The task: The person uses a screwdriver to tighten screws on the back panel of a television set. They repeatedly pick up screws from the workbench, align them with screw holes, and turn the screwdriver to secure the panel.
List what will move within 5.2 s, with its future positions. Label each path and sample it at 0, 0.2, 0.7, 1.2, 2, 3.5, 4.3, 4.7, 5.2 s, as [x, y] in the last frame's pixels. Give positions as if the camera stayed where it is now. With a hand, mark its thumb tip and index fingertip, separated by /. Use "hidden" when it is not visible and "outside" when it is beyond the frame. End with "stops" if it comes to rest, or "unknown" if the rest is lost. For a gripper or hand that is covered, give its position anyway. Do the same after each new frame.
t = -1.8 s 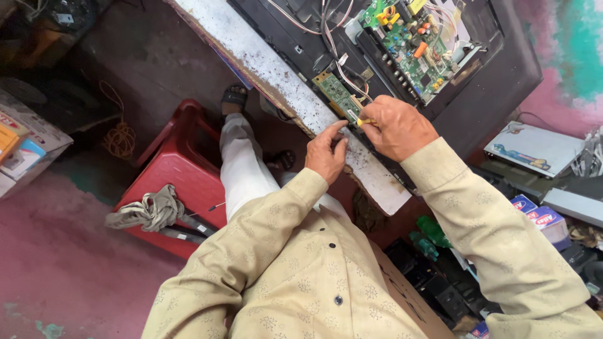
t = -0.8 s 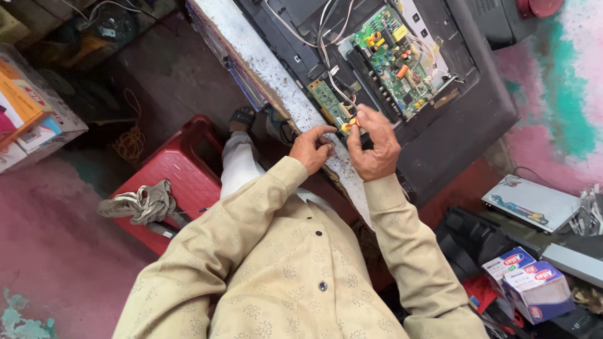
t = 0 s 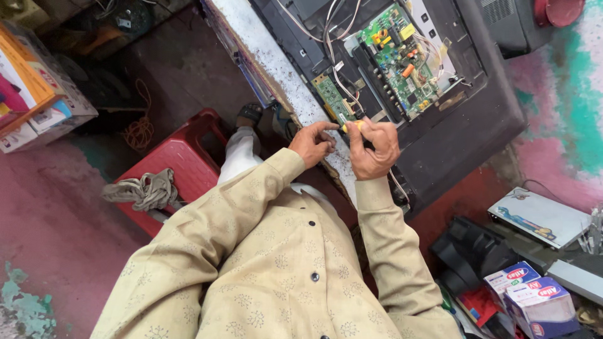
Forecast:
yellow and red screwdriver: [354, 126] [356, 127] [351, 127] [350, 123] [343, 120] [351, 133] [353, 139] [364, 148] [358, 144]
left hand: [328, 143]/[338, 128] [328, 144]/[339, 126] [337, 138]/[342, 141] [349, 134]/[359, 135] [351, 134]/[359, 140] [349, 130]/[357, 139] [349, 132]/[360, 137] [350, 134]/[359, 141] [320, 119]/[325, 130]
right hand: [346, 124]/[361, 129] [354, 125]/[365, 131] [342, 125]/[357, 133] [348, 125]/[365, 127] [340, 129]/[355, 124] [354, 133]/[363, 144] [354, 136]/[358, 151] [366, 137]/[362, 148] [360, 139]/[365, 149]

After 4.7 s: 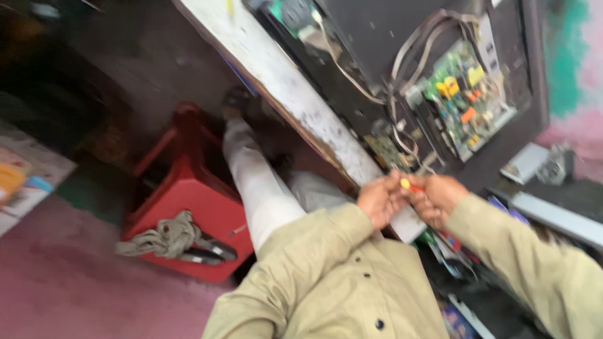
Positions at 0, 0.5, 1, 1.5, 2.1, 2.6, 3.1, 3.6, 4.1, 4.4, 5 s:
yellow and red screwdriver: [411, 186] [403, 181] [396, 179] [389, 178] [420, 233] [449, 295] [454, 304] [452, 299] [460, 285] [461, 262] [452, 240]
small screw: hidden hidden hidden hidden hidden [412, 255] [414, 263] [408, 256] [415, 241] [424, 225] hidden
left hand: [394, 171]/[404, 177] [373, 173]/[376, 181] outside outside [315, 151]/[316, 150] [409, 250]/[410, 253] [413, 258]/[413, 261] [405, 249]/[407, 252] [411, 239]/[414, 238] [420, 229]/[424, 232] [412, 217]/[416, 218]
right hand: [412, 174]/[408, 186] [407, 178]/[410, 186] [398, 189]/[403, 187] [391, 179]/[397, 187] [416, 237]/[417, 223] [446, 293]/[448, 282] [452, 302]/[453, 292] [449, 295]/[455, 285] [457, 283]/[463, 279] [456, 260]/[464, 255] [448, 241]/[453, 233]

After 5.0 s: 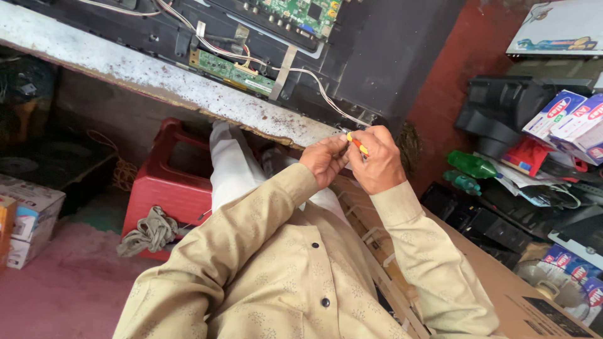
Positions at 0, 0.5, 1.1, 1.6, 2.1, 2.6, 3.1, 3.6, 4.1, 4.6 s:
yellow and red screwdriver: [357, 143] [355, 138] [352, 132] [350, 128] [357, 125] [348, 127] [356, 123] [350, 127] [346, 128] [354, 131]
left hand: [341, 138]/[348, 138] [341, 137]/[348, 137] [342, 133]/[350, 132] [347, 133]/[348, 135] [348, 128]/[355, 125] [343, 127]/[353, 126] [347, 128]/[355, 126] [345, 125]/[352, 127] [344, 123]/[349, 129] [339, 122]/[347, 129]
right hand: [353, 146]/[353, 134] [352, 143]/[346, 133] [343, 129]/[354, 132] [343, 124]/[355, 125] [340, 123]/[358, 113] [347, 130]/[358, 123] [353, 115]/[371, 125] [349, 127]/[366, 126] [345, 129]/[360, 125] [348, 144]/[361, 134]

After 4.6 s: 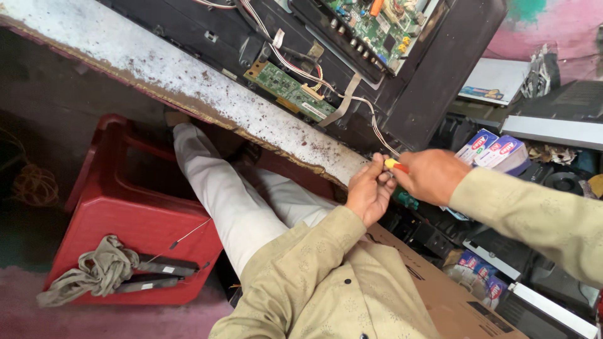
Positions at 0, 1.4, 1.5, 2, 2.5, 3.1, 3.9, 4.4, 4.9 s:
yellow and red screwdriver: [397, 166] [388, 165] [392, 163] [397, 167] [395, 168] [390, 166] [384, 163] [382, 167] [404, 217]
left hand: [376, 154]/[382, 162] [377, 157]/[387, 159] [376, 155]/[387, 158] [377, 157]/[387, 161] [376, 155]/[387, 159] [317, 165]/[326, 166] outside outside outside
right hand: [390, 179]/[404, 170] [396, 175]/[403, 168] [391, 165]/[399, 165] [392, 168]/[400, 174] [391, 165]/[396, 177] [388, 164]/[399, 167] [365, 137]/[373, 139] [381, 174]/[384, 176] [404, 215]/[399, 220]

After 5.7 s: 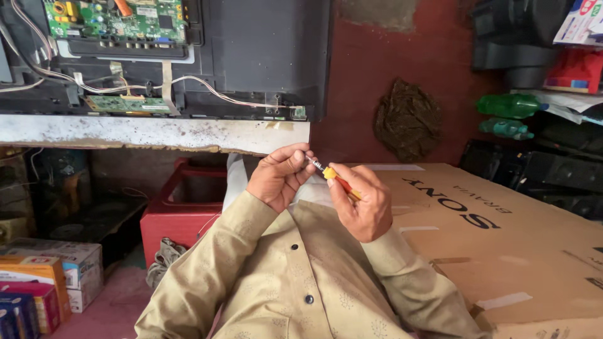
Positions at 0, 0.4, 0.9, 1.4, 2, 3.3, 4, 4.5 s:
yellow and red screwdriver: [340, 182] [339, 183] [336, 150] [318, 128] hidden hidden [315, 121] [305, 121]
small screw: [310, 158] [312, 156] [330, 137] [330, 126] hidden hidden hidden hidden
left hand: [298, 154]/[303, 147] [303, 154]/[308, 146] [323, 140]/[330, 136] [325, 129]/[332, 128] [324, 126]/[331, 124] [329, 120]/[337, 114] [319, 117]/[334, 112] [320, 114]/[334, 115]
right hand: [332, 179]/[333, 163] [333, 181]/[336, 164] [335, 155]/[335, 139] [322, 135]/[318, 123] [313, 128]/[306, 122] [311, 117]/[326, 116] [318, 120]/[335, 121] [307, 126]/[307, 111]

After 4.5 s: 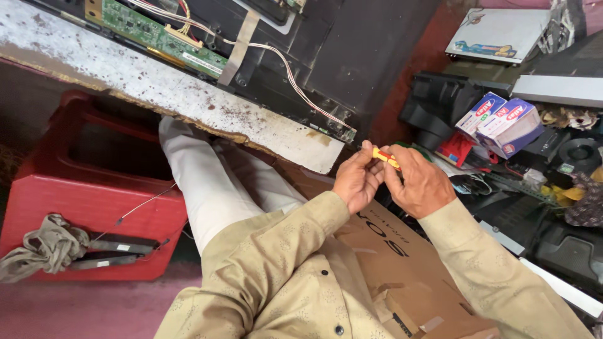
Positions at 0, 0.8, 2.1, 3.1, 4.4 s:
yellow and red screwdriver: [384, 158] [376, 167] [409, 163] [402, 165] [397, 160]
left hand: [365, 143]/[377, 149] [361, 151]/[371, 150] [349, 153]/[351, 146] [352, 149]/[351, 144] [353, 148]/[354, 144]
right hand: [386, 165]/[389, 149] [371, 172]/[386, 169] [408, 164]/[415, 156] [399, 165]/[408, 158] [392, 157]/[408, 144]

